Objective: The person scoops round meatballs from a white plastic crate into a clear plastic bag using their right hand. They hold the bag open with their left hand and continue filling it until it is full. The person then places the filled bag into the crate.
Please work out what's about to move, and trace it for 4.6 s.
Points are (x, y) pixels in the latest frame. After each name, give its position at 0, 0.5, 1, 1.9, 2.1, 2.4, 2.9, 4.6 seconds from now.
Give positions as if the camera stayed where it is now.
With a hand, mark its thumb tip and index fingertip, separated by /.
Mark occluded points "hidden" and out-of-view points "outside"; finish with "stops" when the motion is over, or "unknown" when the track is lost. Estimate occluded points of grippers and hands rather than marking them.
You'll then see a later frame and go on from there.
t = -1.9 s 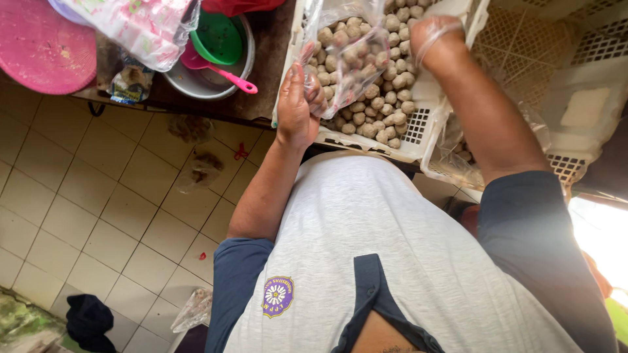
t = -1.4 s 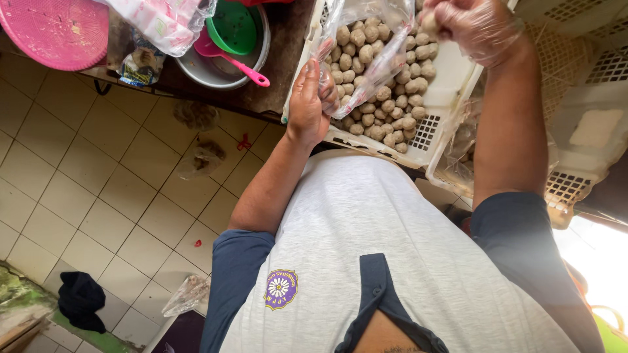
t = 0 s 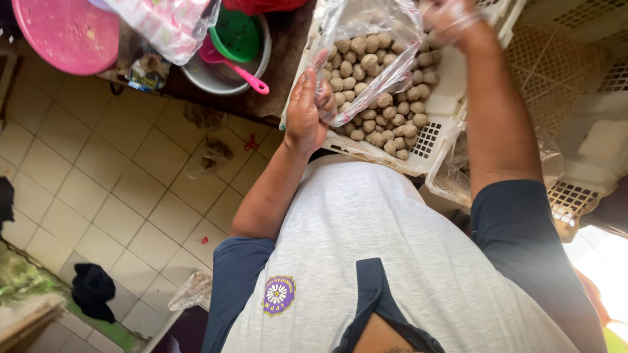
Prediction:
right hand: (416, 14)/(415, 12) (389, 25)/(383, 18) (433, 57)/(434, 50) (381, 44)/(369, 25) (442, 12)/outside (423, 21)/(417, 12) outside unknown

